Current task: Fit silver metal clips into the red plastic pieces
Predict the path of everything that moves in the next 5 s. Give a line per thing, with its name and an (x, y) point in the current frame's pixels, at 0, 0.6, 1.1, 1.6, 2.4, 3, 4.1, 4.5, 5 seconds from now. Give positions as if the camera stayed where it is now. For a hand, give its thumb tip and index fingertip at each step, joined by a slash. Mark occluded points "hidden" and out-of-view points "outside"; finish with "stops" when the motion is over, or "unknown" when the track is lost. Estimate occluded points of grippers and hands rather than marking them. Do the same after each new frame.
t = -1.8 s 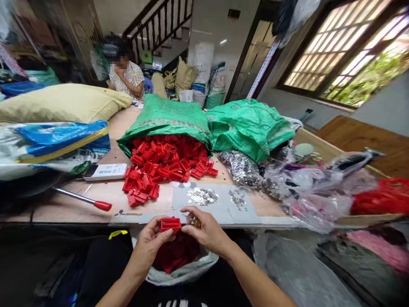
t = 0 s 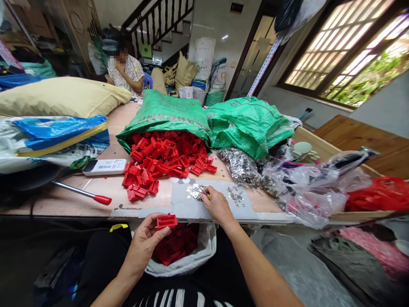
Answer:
red plastic piece: (167, 222) (168, 221) (165, 225) (166, 226) (174, 225) (176, 227) stops
small yellow-handled screwdriver: (206, 194) (193, 210) (200, 207) (241, 200) (230, 209) (193, 223) (198, 223) (193, 229) (194, 227)
silver metal clip: hidden hidden hidden (236, 199) (219, 209) (186, 221) hidden hidden hidden
left hand: (168, 227)/(166, 217) (170, 225)/(167, 213) (167, 225)/(165, 210) (167, 226)/(164, 211) (175, 231)/(172, 217) (180, 232)/(180, 219) (179, 235)/(179, 222) (178, 233)/(177, 217) (179, 236)/(180, 220)
right hand: (203, 194)/(203, 195) (187, 213)/(184, 212) (195, 207)/(191, 207) (238, 199)/(235, 199) (222, 206)/(222, 207) (191, 224)/(187, 223) (190, 224)/(192, 226) (185, 233)/(180, 228) (189, 231)/(186, 232)

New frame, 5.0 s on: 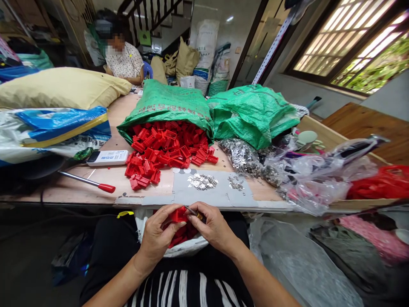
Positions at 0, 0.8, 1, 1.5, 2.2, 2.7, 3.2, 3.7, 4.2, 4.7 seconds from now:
red plastic piece: (178, 214) (177, 215) (177, 215) (178, 215) (178, 215) (180, 222) (181, 225) (186, 221) (181, 211) (178, 212)
small yellow-handled screwdriver: (195, 213) (193, 214) (193, 214) (193, 215) (199, 211) (194, 212) (197, 216) (202, 220) (239, 193) hidden
left hand: (181, 220)/(182, 206) (179, 220)/(179, 207) (180, 221)/(180, 207) (180, 222)/(180, 208) (179, 221)/(180, 208) (182, 225)/(184, 213) (181, 230)/(182, 216) (187, 226)/(184, 214) (184, 214)/(178, 202) (180, 217)/(175, 203)
right hand: (190, 216)/(187, 217) (190, 217)/(185, 217) (190, 217)/(185, 217) (191, 219)/(185, 219) (190, 213)/(192, 215) (184, 220)/(191, 216) (188, 226)/(192, 218) (195, 228)/(193, 219) (236, 194)/(234, 194) (216, 187)/(214, 186)

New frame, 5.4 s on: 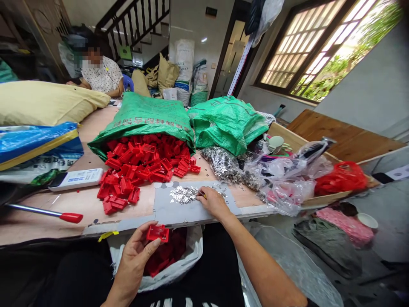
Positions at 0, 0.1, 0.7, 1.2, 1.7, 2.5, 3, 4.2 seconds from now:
red plastic piece: (158, 233) (157, 233) (156, 227) (157, 223) (158, 223) (160, 223) (161, 213) (162, 214)
small yellow-handled screwdriver: hidden hidden (198, 199) (175, 226) (170, 230) (181, 219) (179, 216) (174, 217)
silver metal clip: hidden hidden (191, 200) (165, 227) (162, 231) hidden hidden hidden
left hand: (159, 238)/(155, 222) (158, 238)/(154, 222) (155, 228)/(155, 212) (154, 222)/(157, 206) (158, 222)/(159, 206) (160, 227)/(161, 207) (164, 220)/(168, 206) (167, 221)/(169, 210)
right hand: (199, 196)/(199, 196) (200, 196)/(200, 196) (191, 202)/(191, 203) (166, 232)/(165, 232) (173, 229)/(167, 231) (177, 223)/(175, 220) (177, 218)/(172, 216) (177, 217)/(171, 215)

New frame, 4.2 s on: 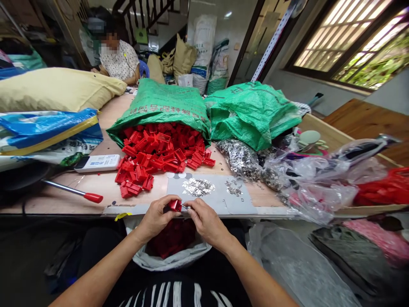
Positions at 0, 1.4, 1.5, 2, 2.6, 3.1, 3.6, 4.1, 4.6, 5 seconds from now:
red plastic piece: (174, 205) (163, 229) (158, 227) hidden hidden hidden hidden hidden hidden hidden
red plastic piece: hidden hidden hidden (147, 183) (163, 231) (168, 234) (166, 233) (167, 235) (170, 226) (173, 224)
small yellow-handled screwdriver: (187, 209) hidden hidden hidden hidden hidden hidden (248, 204) (247, 205) (214, 219)
silver metal clip: hidden hidden hidden hidden hidden hidden hidden (240, 204) (239, 201) (201, 217)
left hand: (179, 212)/(181, 201) (161, 223)/(162, 223) (156, 222)/(156, 222) (159, 231)/(160, 224) (167, 230)/(166, 215) (174, 237)/(169, 220) (169, 237)/(165, 220) (171, 239)/(167, 222) (173, 233)/(169, 217) (176, 230)/(175, 215)
right hand: (190, 209)/(183, 206) (170, 219)/(167, 231) (165, 216)/(162, 222) (151, 198)/(145, 191) (175, 251)/(165, 247) (248, 194)/(243, 187) (247, 191)/(245, 190) (247, 206)/(243, 202) (243, 203)/(242, 203) (205, 220)/(204, 220)

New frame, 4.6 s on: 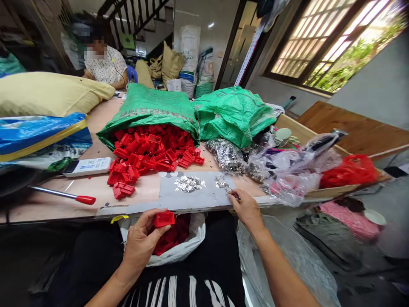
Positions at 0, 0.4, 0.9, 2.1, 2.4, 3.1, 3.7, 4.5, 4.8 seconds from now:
red plastic piece: (164, 219) (168, 217) (166, 220) (168, 223) (170, 226) (173, 228) (160, 216) stops
small yellow-handled screwdriver: (235, 195) (204, 208) (180, 216) (188, 213) (186, 218) (187, 216) (187, 210) (187, 201) (181, 209)
silver metal clip: (228, 193) (192, 208) (174, 214) hidden hidden hidden hidden hidden hidden
silver metal clip: hidden hidden hidden hidden hidden hidden (204, 183) (178, 205) (167, 211)
left hand: (167, 225)/(163, 211) (170, 222)/(168, 208) (167, 224)/(169, 211) (171, 227)/(171, 214) (173, 229)/(174, 217) (174, 234)/(173, 220) (162, 221)/(158, 210) (160, 218)/(159, 201) (160, 216)/(158, 197)
right hand: (231, 194)/(230, 194) (196, 210)/(195, 210) (177, 218)/(173, 221) (176, 220)/(183, 217) (174, 224)/(182, 220) (180, 229)/(181, 219) (209, 186)/(207, 185) (179, 204)/(179, 208) (168, 210)/(168, 212)

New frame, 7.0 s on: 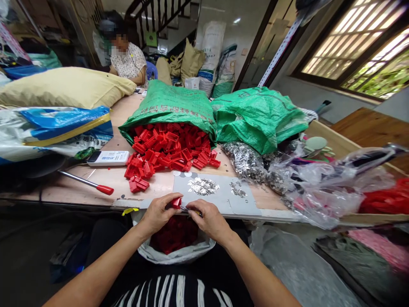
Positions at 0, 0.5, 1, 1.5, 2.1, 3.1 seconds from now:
red plastic piece: (175, 202) (175, 203) (175, 203) (173, 211) (176, 216) hidden
left hand: (178, 209)/(183, 196) (179, 209)/(183, 198) (178, 209)/(181, 198) (173, 207)/(172, 208) (172, 210)/(173, 211) (156, 221)/(157, 220)
right hand: (191, 211)/(186, 208) (190, 211)/(184, 209) (189, 210)/(184, 207) (189, 219)/(182, 206) (185, 220)/(178, 212) (144, 193)/(147, 182)

